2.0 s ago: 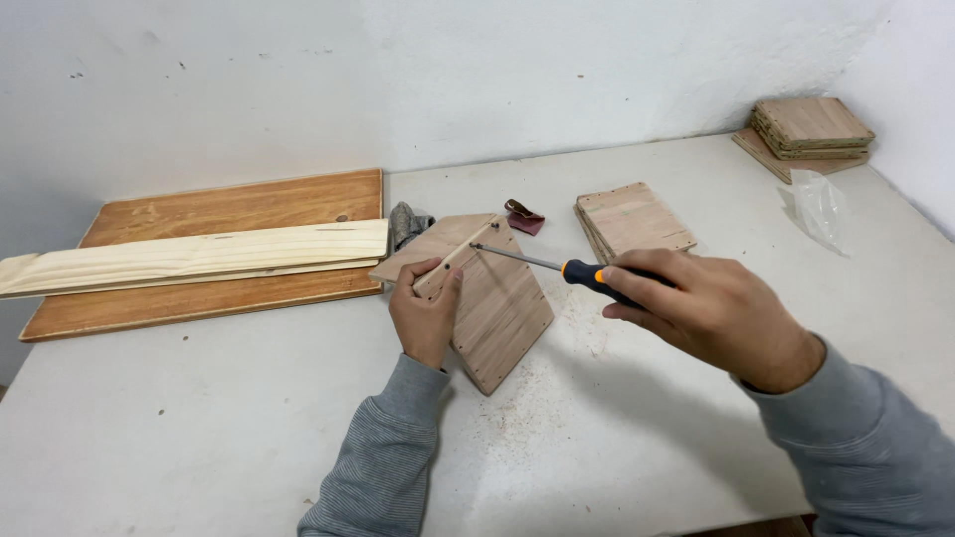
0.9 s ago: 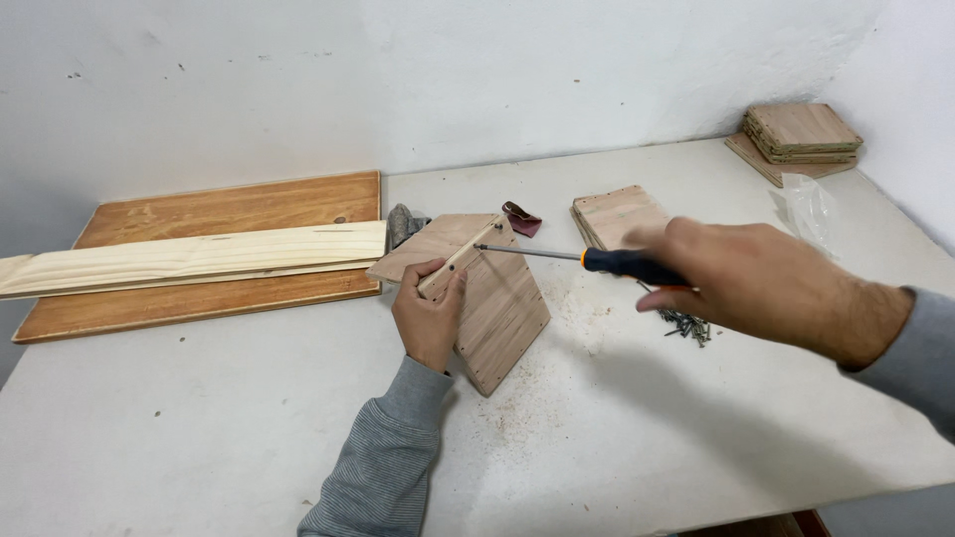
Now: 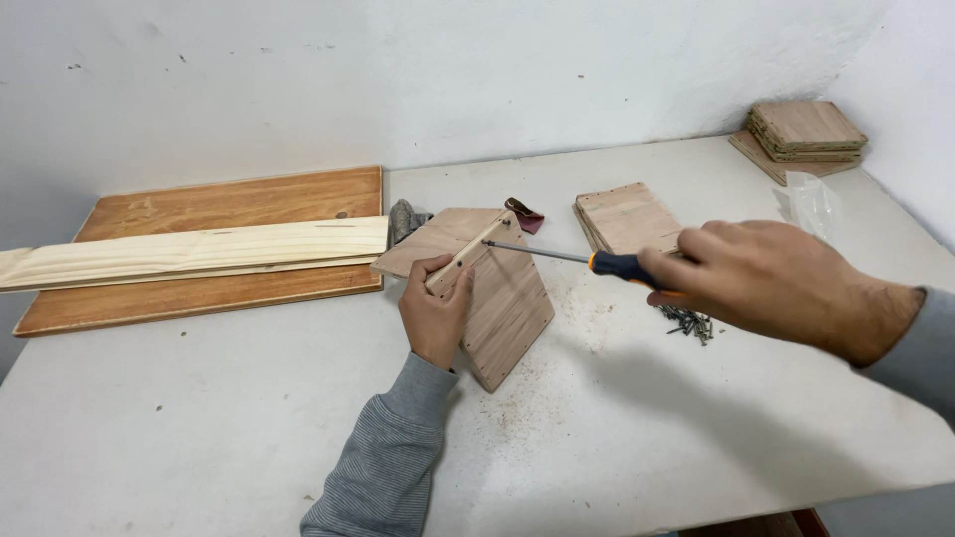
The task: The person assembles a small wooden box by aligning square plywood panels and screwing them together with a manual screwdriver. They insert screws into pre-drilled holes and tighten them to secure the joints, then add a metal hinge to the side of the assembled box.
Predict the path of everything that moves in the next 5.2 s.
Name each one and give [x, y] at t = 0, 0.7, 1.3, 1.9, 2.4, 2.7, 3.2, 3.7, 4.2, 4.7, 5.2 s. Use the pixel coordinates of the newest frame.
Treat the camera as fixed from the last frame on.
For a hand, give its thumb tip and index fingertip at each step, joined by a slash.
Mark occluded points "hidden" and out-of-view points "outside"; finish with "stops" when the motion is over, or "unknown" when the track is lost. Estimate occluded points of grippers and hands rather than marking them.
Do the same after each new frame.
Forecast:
black and orange screwdriver: [600, 263] [611, 265] [609, 265] [612, 262] [616, 253] [620, 280] [618, 271] [621, 270] [621, 268] [623, 268] [626, 276]
right hand: [658, 300]/[659, 263] [655, 253]/[668, 289] [656, 299]/[672, 260] [653, 267]/[665, 273] [661, 274]/[683, 255] [663, 313]/[687, 283] [666, 306]/[661, 268] [667, 307]/[665, 267] [669, 305]/[666, 264] [674, 303]/[667, 260] [666, 318]/[667, 273]

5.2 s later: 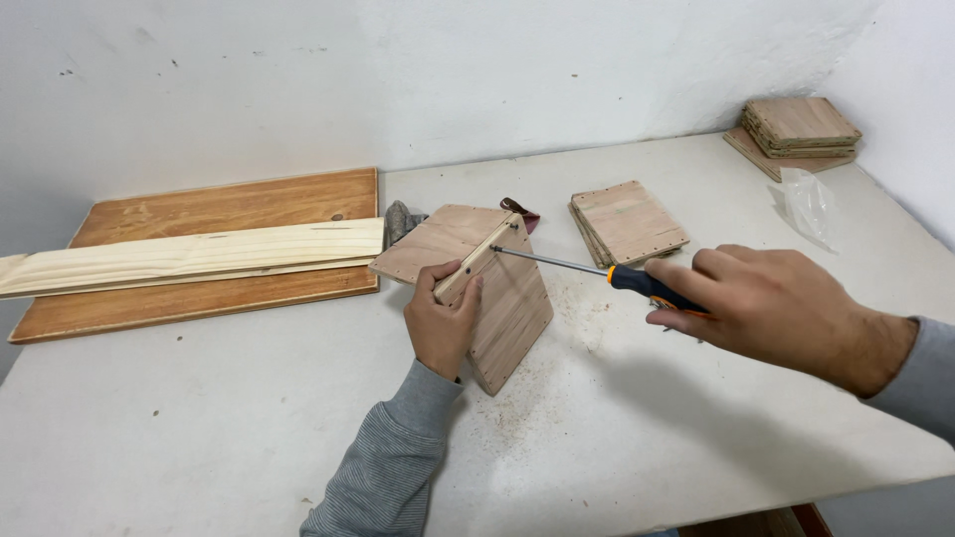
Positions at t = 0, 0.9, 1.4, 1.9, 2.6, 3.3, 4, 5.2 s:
black and orange screwdriver: [619, 276] [627, 272] [642, 270] [639, 272] [647, 292] [650, 281] stops
left hand: [477, 278]/[460, 267] [477, 281]/[462, 268] [486, 283]/[470, 270] [487, 282]/[470, 271] [493, 291]/[479, 275] stops
right hand: [660, 318]/[660, 272] [656, 285]/[648, 277] [675, 299]/[681, 260] [712, 269]/[661, 257] [670, 288]/[680, 333] [677, 302]/[672, 274] [668, 277]/[671, 304] [664, 305]/[677, 284]

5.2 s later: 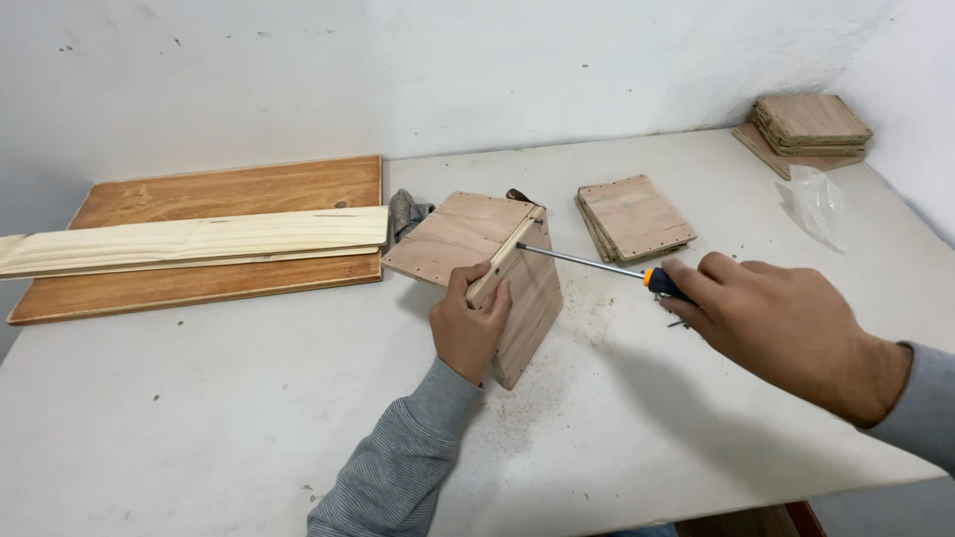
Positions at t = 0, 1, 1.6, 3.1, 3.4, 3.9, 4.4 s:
black and orange screwdriver: [655, 279] [664, 295] [663, 301] [693, 268] [689, 266] [690, 272] [685, 283]
right hand: [674, 301]/[687, 280] [675, 314]/[703, 318] [679, 306]/[668, 331] [709, 285]/[713, 259] [706, 281]/[708, 256] [711, 275]/[696, 273] [701, 297]/[717, 303]

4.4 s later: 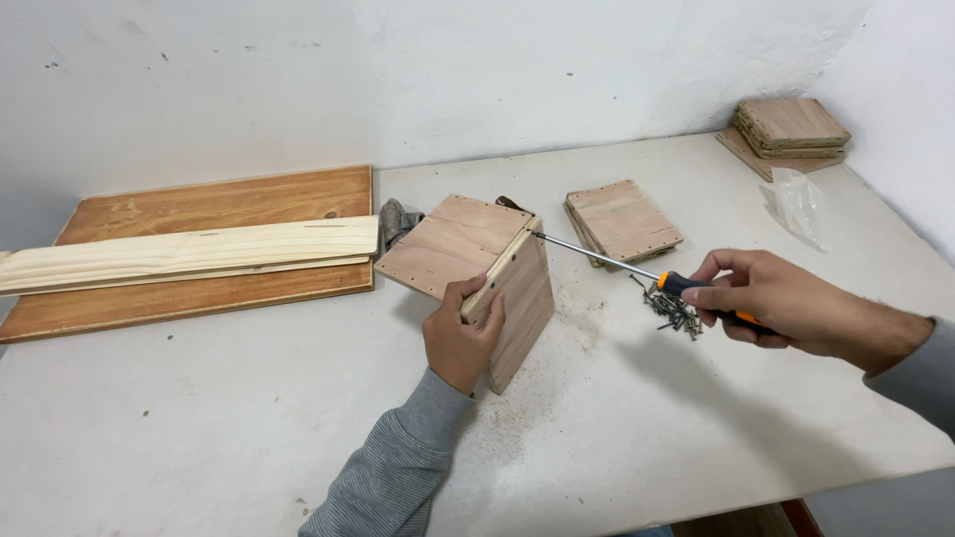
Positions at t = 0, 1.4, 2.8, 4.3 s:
right hand: [686, 296]/[701, 302] [704, 287]/[717, 285] [700, 312]/[718, 283] [694, 310]/[698, 282]

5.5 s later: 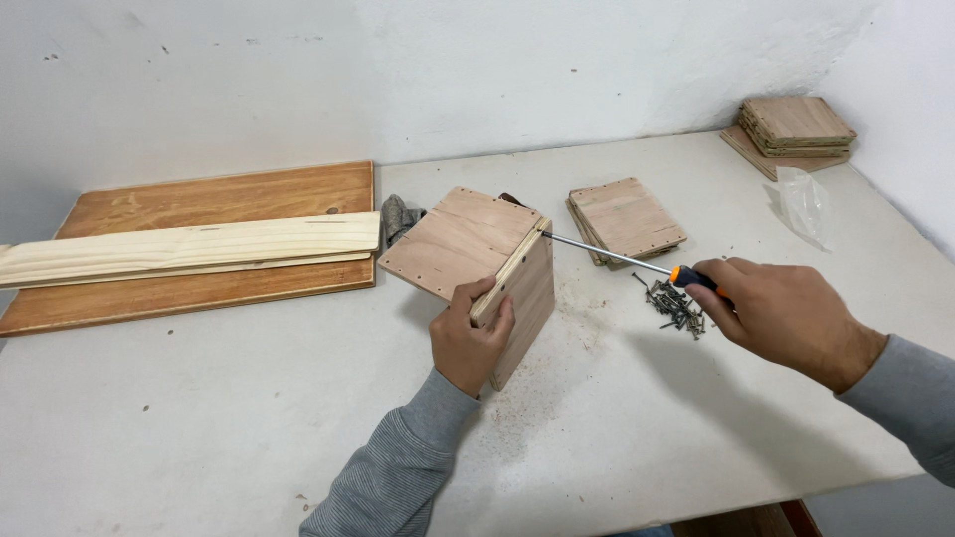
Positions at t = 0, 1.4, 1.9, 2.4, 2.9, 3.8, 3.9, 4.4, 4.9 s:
black and orange screwdriver: [682, 276] [592, 268] stops
L-shaped plywood box assembly: [492, 268] [503, 313] [510, 327] [511, 334] [508, 347] [511, 345] [510, 345] [506, 346] [502, 352]
square plywood panel with drilled holes: [627, 218] [627, 218] [633, 219] [618, 217] [552, 190] [509, 207] stops
square plywood panel with green edge: hidden hidden hidden hidden [630, 216] [620, 217] [621, 214] [601, 193] [531, 241]
left hand: [505, 299]/[492, 280] [480, 369]/[465, 323] [509, 406]/[513, 365] [506, 409]/[505, 387] [495, 420]/[503, 392] [505, 418]/[512, 399] [505, 417]/[516, 390] [512, 416]/[520, 390] [525, 418]/[525, 391]
right hand: [698, 295]/[712, 282] [663, 248]/[689, 242] [651, 244]/[686, 243] [650, 240]/[675, 238] [577, 225]/[593, 214] [618, 233]/[658, 243] [618, 230]/[661, 241] [635, 194]/[635, 198] [573, 233]/[565, 225]

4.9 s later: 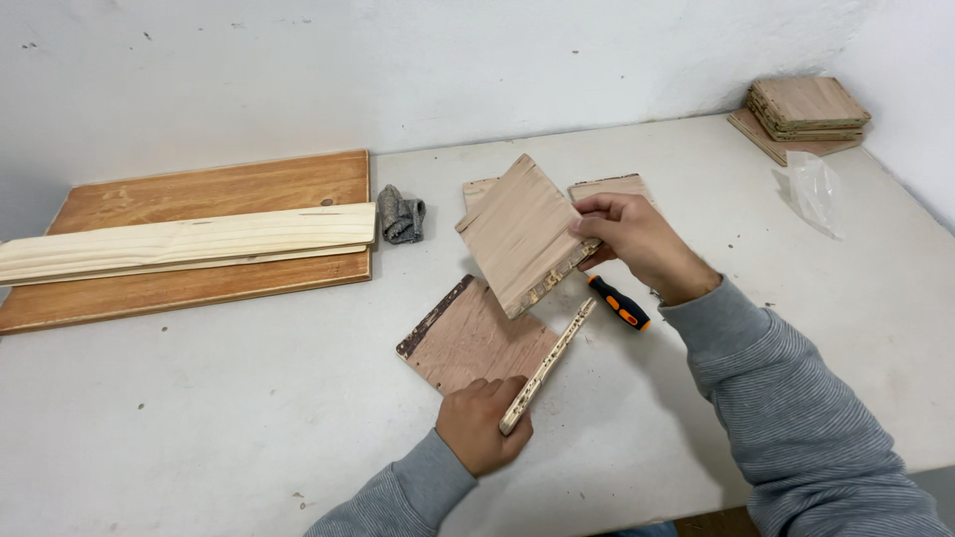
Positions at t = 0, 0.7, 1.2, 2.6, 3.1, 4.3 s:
L-shaped plywood box assembly: [498, 349] [499, 365] [499, 365] [499, 365] [508, 371] [492, 297]
square plywood panel with green edge: [528, 234] [470, 248] [476, 276] [493, 295] [507, 302] [457, 333]
left hand: [524, 416]/[524, 387] [431, 309]/[399, 297] [446, 298]/[438, 282] [475, 310]/[455, 239] [505, 310]/[506, 285] [498, 345]/[491, 328]
right hand: [572, 225]/[564, 217] [543, 263]/[534, 237] [547, 280]/[552, 250] [532, 294]/[525, 277] [535, 322]/[585, 266] [518, 366]/[523, 270]

